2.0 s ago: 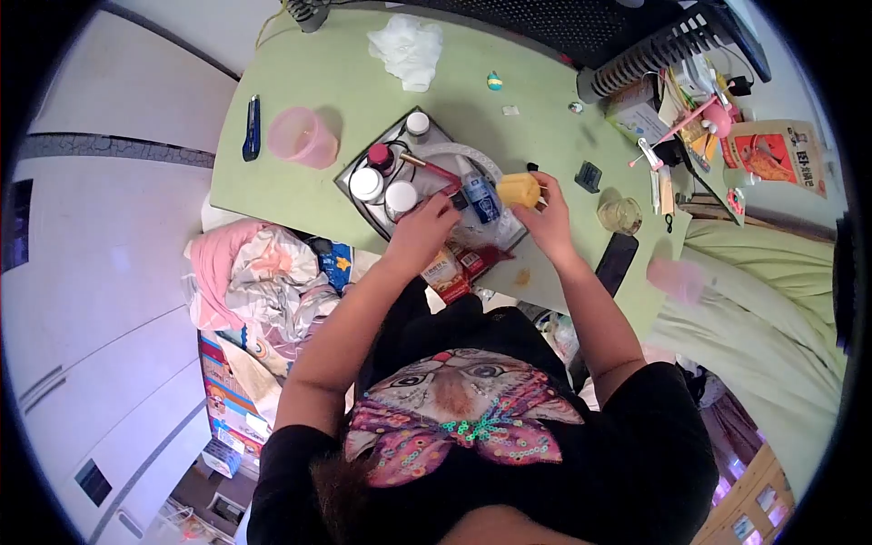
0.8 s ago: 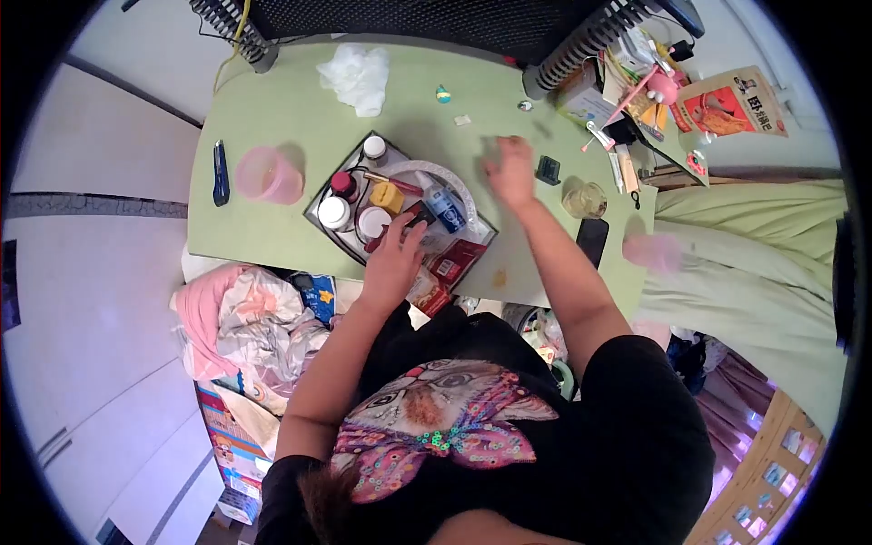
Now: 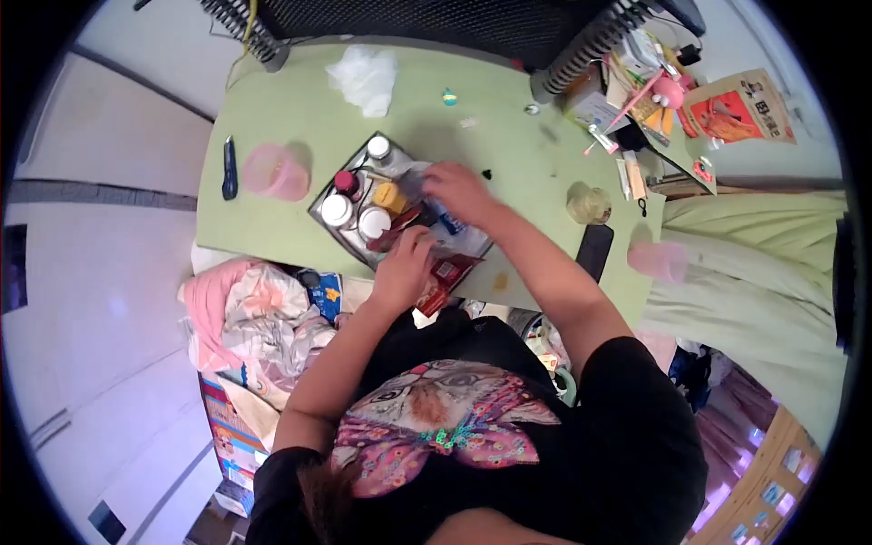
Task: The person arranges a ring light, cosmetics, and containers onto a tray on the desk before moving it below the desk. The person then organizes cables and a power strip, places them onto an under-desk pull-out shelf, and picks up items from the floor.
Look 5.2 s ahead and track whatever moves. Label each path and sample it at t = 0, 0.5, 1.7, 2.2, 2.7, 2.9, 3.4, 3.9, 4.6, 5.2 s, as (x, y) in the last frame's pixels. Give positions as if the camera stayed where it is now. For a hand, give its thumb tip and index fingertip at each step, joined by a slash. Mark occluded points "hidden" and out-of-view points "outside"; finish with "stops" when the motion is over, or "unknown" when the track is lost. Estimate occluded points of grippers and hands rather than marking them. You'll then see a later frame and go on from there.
dark square compact: (414, 181) (400, 206) (410, 198) stops
beige cosmetic tube with white cap: (634, 174) (634, 174) (633, 164) (609, 178) (627, 192) (582, 202) (433, 218) (437, 206) (444, 218) (453, 219)
slim white tube: (624, 178) (624, 178) (622, 170) hidden hidden hidden hidden hidden hidden (441, 255)
red snack pouch: (454, 267) (454, 267) (454, 267) (454, 267) (454, 267) (454, 267) (454, 267) (454, 267) (406, 250) (506, 184)
red and orange carton: (431, 294) (433, 291) (439, 285) (455, 283) (448, 286) (444, 287) (443, 285) (442, 284) (431, 301) (429, 297)
left hand: (427, 260)/(431, 241) (430, 257)/(435, 233) (429, 293)/(420, 269) (469, 293)/(470, 275) (459, 272)/(460, 242) (456, 272)/(458, 246) (442, 288)/(440, 272) (445, 283)/(446, 261) (448, 264)/(446, 241) (424, 283)/(423, 255)
right hand: (435, 194)/(426, 189) (416, 207)/(408, 196) (613, 180)/(639, 166) (617, 184)/(620, 176) (629, 207)/(636, 195) (569, 219)/(578, 201) (431, 235)/(436, 212) (435, 227)/(447, 190) (464, 250)/(466, 238) (539, 198)/(539, 196)

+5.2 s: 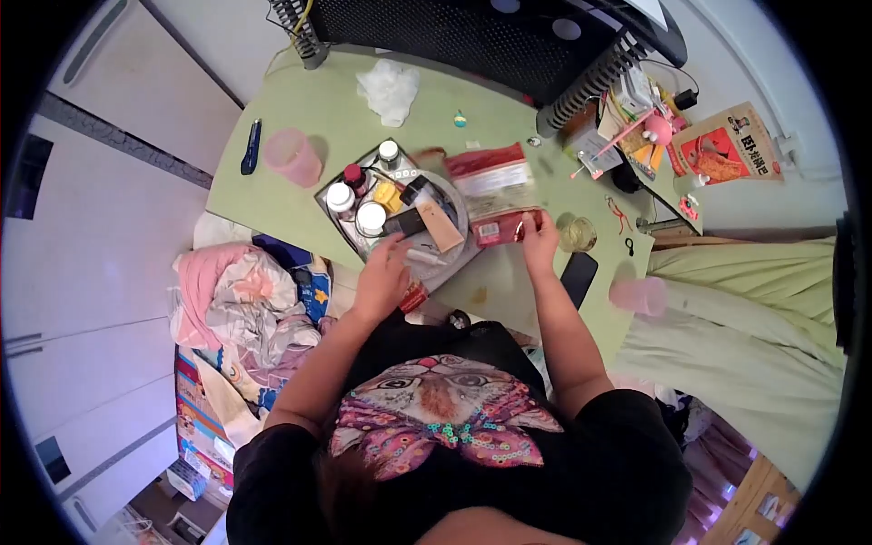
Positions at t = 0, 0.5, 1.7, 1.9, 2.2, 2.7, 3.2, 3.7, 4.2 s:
red snack pouch: (495, 193) (529, 213) (466, 206) (468, 213) (458, 212) (461, 223) stops
tiny black clip: (479, 195) (479, 195) (479, 195) (479, 195) (479, 195) (479, 195) (475, 196) (452, 233) (452, 233)
left hand: (407, 272)/(410, 245) (447, 216)/(458, 200) (388, 288)/(383, 262) (363, 280)/(351, 282) (385, 267)/(380, 269) (387, 267)/(384, 268) (385, 268)/(380, 268) (389, 266)/(382, 266) (373, 273)/(361, 270)
right hand: (526, 215)/(526, 213) (555, 239)/(556, 234) (469, 243)/(478, 245) (488, 232)/(494, 231) (452, 263)/(452, 262) (464, 242)/(468, 243) (479, 201)/(475, 196) (465, 218)/(466, 210) (528, 150)/(525, 140)

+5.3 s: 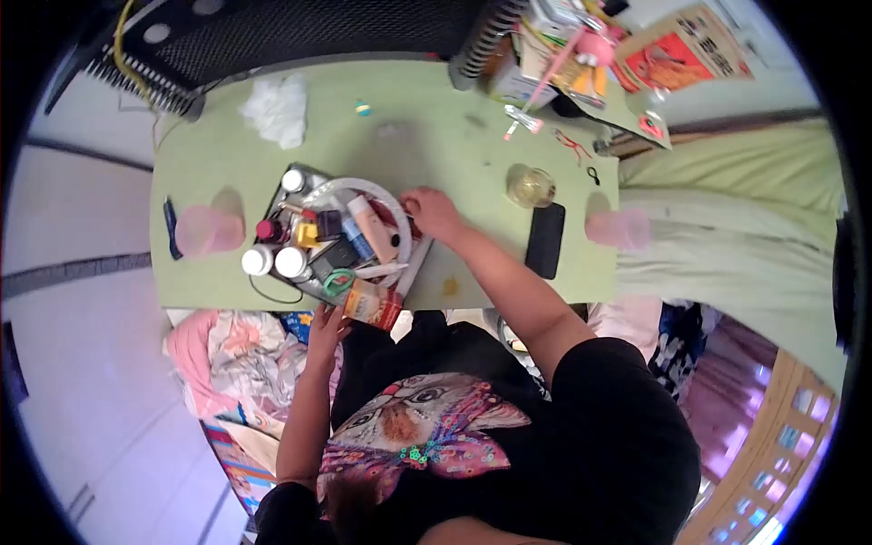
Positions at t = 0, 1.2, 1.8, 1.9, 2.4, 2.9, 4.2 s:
black hair tie: (593, 174) (588, 168) (524, 181) (524, 172) (567, 206) (636, 124) (330, 207)
left hand: (339, 307)/(328, 299) (358, 322)/(337, 313) (356, 320)/(338, 311) (350, 325)/(334, 316) (360, 326)/(361, 325) (364, 334)/(358, 327) (346, 339)/(337, 328)
right hand: (410, 201)/(407, 199) (578, 167)/(578, 163) (526, 165)/(523, 170) (535, 162)/(531, 163) (583, 190)/(574, 195) (637, 137)/(637, 129) (398, 191)/(392, 185)

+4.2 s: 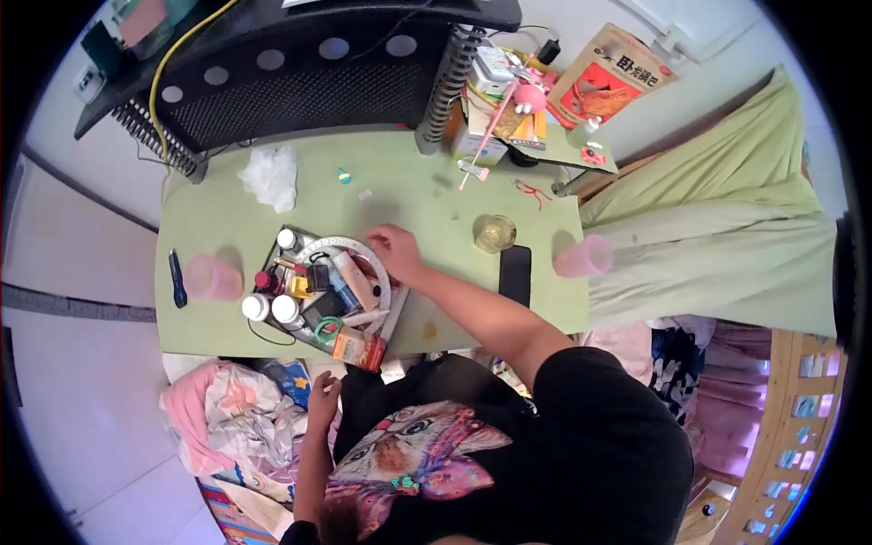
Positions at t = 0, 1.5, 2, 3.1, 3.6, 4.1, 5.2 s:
pink egg-shaped toy: (530, 98) (568, 89) (367, 292) (340, 294) stops
bunch of yellow and gold sachets: (525, 127) (525, 127) (525, 127) (517, 116) (529, 122) (546, 121) (406, 291)
left hand: (337, 383)/(329, 374) (348, 380)/(338, 370) (342, 391)/(331, 382) (343, 385)/(330, 375) (344, 383)/(331, 371) (341, 387)/(329, 377) (368, 364)/(369, 341)
right hand: (375, 242)/(369, 237) (558, 92)/(579, 82) (364, 309)/(361, 280) (519, 104)/(547, 103) (514, 118)/(537, 112) (542, 119)/(545, 112) (402, 294)/(409, 279)

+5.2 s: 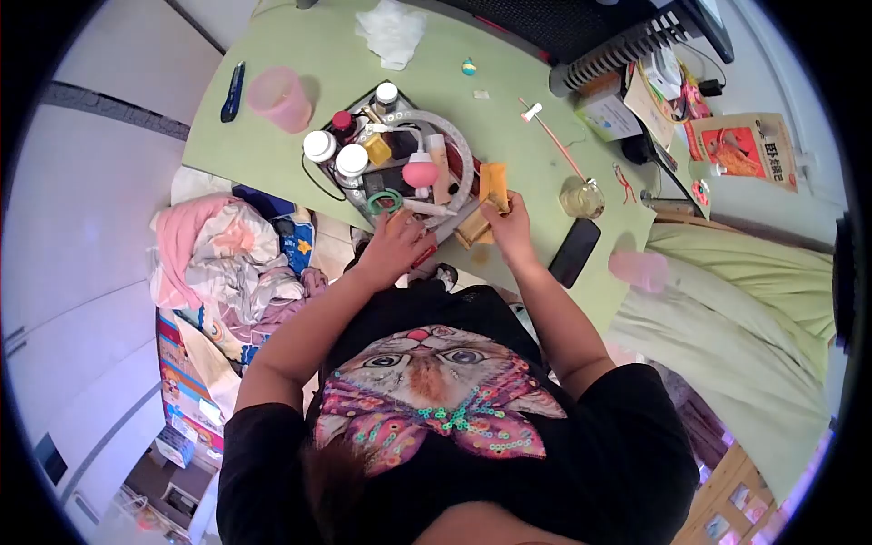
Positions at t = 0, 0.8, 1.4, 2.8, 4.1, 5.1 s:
red and orange carton: (414, 245) (395, 208) (403, 236) (407, 234) (406, 240) (419, 231)
bunch of yellow and gold sachets: (486, 204) (457, 225) (448, 228) stops
small red candy packet: hidden hidden hidden (684, 94) (378, 168) (378, 168)
pink patterned packet: (692, 101) (692, 101) (692, 101) (693, 100) (475, 196) (446, 192)
left hand: (415, 257)/(431, 235) (393, 232)/(385, 191) (402, 245)/(421, 226) (414, 263)/(419, 221) (394, 238)/(407, 223) (430, 251)/(432, 213)
right hand: (485, 205)/(497, 195) (472, 222)/(479, 221) (486, 212)/(491, 203) (667, 112)/(677, 109) (468, 181)/(473, 162) (707, 198)/(717, 193)

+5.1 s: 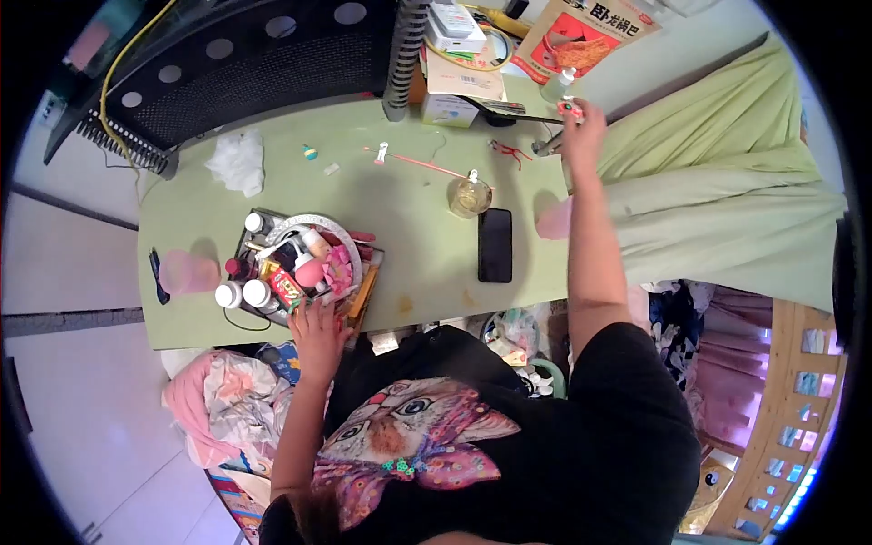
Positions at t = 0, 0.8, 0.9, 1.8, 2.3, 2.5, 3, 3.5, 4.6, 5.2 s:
red and orange carton: (334, 320) (325, 325) (324, 325) (309, 332) stops
small coral-pink hair clip: (571, 110) (500, 153) (419, 222) (284, 241) stops
small teal and yellow toy: (311, 153) (311, 153) (311, 153) (311, 153) (311, 153) (311, 153) (307, 151) (335, 146) (521, 113) (514, 73)
left hand: (349, 332)/(329, 302) (324, 342)/(304, 321) (321, 342)/(299, 322) (307, 345)/(296, 340) (317, 348)/(303, 337) (321, 352)/(304, 337) (316, 360)/(301, 348) (285, 363)/(272, 356) (319, 391)/(300, 384) (318, 389)/(295, 379)
right hand: (570, 111)/(576, 99) (496, 157)/(499, 154) (417, 226)/(420, 214) (356, 225)/(361, 226) (317, 245)/(321, 229) (279, 249)/(279, 230) (304, 174)/(294, 163) (326, 152)/(325, 138) (517, 118)/(525, 107) (504, 78)/(521, 72)

